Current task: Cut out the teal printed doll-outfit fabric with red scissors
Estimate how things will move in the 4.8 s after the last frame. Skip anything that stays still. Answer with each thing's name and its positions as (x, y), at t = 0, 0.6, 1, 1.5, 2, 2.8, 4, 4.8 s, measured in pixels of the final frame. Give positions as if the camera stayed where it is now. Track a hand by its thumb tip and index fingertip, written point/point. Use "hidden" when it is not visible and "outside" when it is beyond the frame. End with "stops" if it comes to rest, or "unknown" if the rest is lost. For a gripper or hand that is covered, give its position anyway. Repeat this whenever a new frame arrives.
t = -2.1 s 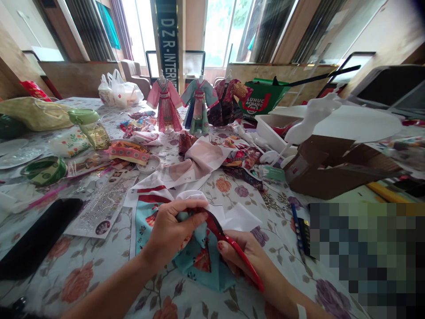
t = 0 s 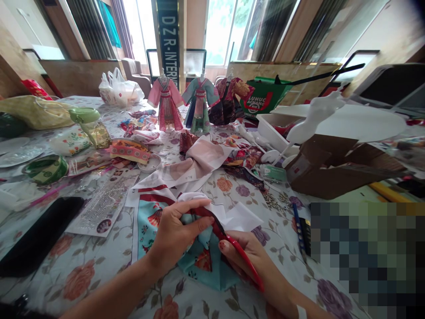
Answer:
left hand: (212, 218)/(210, 202) (206, 212)/(209, 202) (208, 216)/(212, 204) (208, 217)/(212, 205) (208, 215)/(210, 201) (208, 217)/(212, 203) (206, 211)/(212, 205) (200, 214)/(202, 206)

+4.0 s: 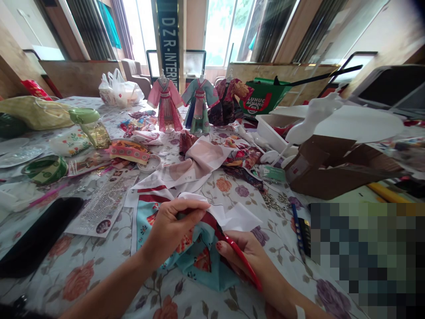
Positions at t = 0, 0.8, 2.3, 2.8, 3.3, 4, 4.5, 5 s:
left hand: (205, 211)/(211, 205) (199, 214)/(201, 206) (197, 200)/(205, 203) (198, 209)/(203, 209) (209, 216)/(209, 206) (205, 225)/(212, 209) stops
right hand: (214, 241)/(230, 260) (217, 238)/(234, 261) (211, 245)/(231, 261) (211, 245)/(236, 259) (209, 247)/(234, 258) (212, 249)/(234, 264) stops

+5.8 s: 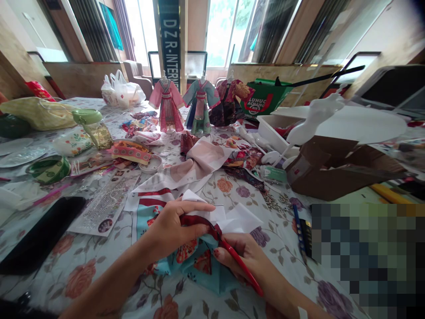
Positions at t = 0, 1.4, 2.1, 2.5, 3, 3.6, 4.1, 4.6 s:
red-handled scissors: (230, 250) (230, 252) (230, 253) (230, 253) (248, 240) (242, 240) (243, 240) (240, 247)
teal printed doll-outfit fabric: (193, 251) (193, 253) (193, 254) (193, 254) (196, 245) (196, 231) (198, 237) (198, 245)
left hand: (207, 226)/(215, 208) (208, 232)/(217, 212) (210, 236)/(219, 215) (210, 239)/(219, 216) (199, 205)/(208, 197) (172, 178)/(173, 182) (184, 190)/(187, 177) (196, 200)/(204, 195)
right hand: (211, 247)/(231, 264) (210, 252)/(229, 265) (211, 253)/(226, 268) (211, 252)/(224, 269) (237, 235)/(251, 266) (223, 234)/(243, 253) (223, 233)/(240, 255) (220, 237)/(239, 257)

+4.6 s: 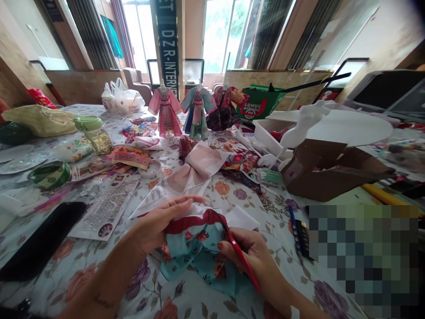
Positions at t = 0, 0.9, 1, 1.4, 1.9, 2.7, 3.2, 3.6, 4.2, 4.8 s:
red-handled scissors: (236, 247) (232, 248) (229, 251) (228, 250) (243, 235) (233, 249) (228, 252) (228, 252) (229, 245) (230, 246)
left hand: (194, 202)/(201, 197) (195, 204)/(201, 208) (195, 205)/(201, 212) (204, 216)/(203, 214) (200, 217)/(199, 202) (196, 217)/(191, 214) (198, 210)/(204, 204) (201, 209)/(203, 209) (202, 218)/(206, 205) (208, 223)/(210, 210)
right hand: (217, 238)/(236, 257) (213, 241)/(228, 259) (210, 246)/(229, 262) (209, 247)/(226, 262) (224, 228)/(242, 254) (213, 241)/(230, 260) (209, 249)/(225, 266) (208, 250)/(223, 266) (213, 243)/(227, 263) (214, 243)/(231, 267)

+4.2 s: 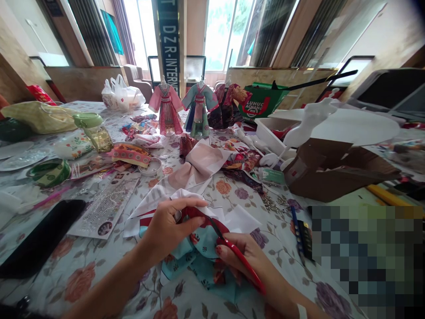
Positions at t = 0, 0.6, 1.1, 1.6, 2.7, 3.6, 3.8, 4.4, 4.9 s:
left hand: (203, 218)/(207, 205) (209, 223)/(211, 210) (207, 224)/(212, 210) (207, 224)/(212, 210) (207, 224)/(211, 208) (212, 227)/(214, 212) (212, 227)/(214, 211) (212, 226)/(214, 210) (203, 208)/(207, 206)

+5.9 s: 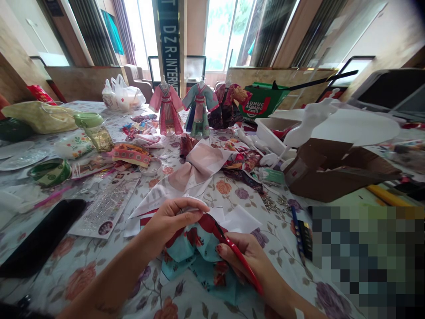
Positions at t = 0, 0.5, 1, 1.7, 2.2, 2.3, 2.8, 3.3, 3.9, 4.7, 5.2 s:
left hand: (204, 212)/(208, 210) (199, 209)/(208, 210) (207, 217)/(208, 211) (209, 226)/(211, 216) (208, 227)/(211, 218) (208, 228)/(211, 218) (208, 226)/(210, 216) (209, 227)/(211, 217) (209, 230)/(213, 219) (208, 230)/(212, 217) (206, 221)/(211, 213)
right hand: (214, 244)/(228, 263) (213, 244)/(228, 261) (210, 250)/(223, 261) (213, 249)/(228, 267) (210, 254)/(224, 269) (210, 255)/(224, 270) (210, 250)/(226, 268) (210, 251)/(231, 268) (209, 254)/(225, 268) (209, 253)/(229, 268) (211, 251)/(229, 265)

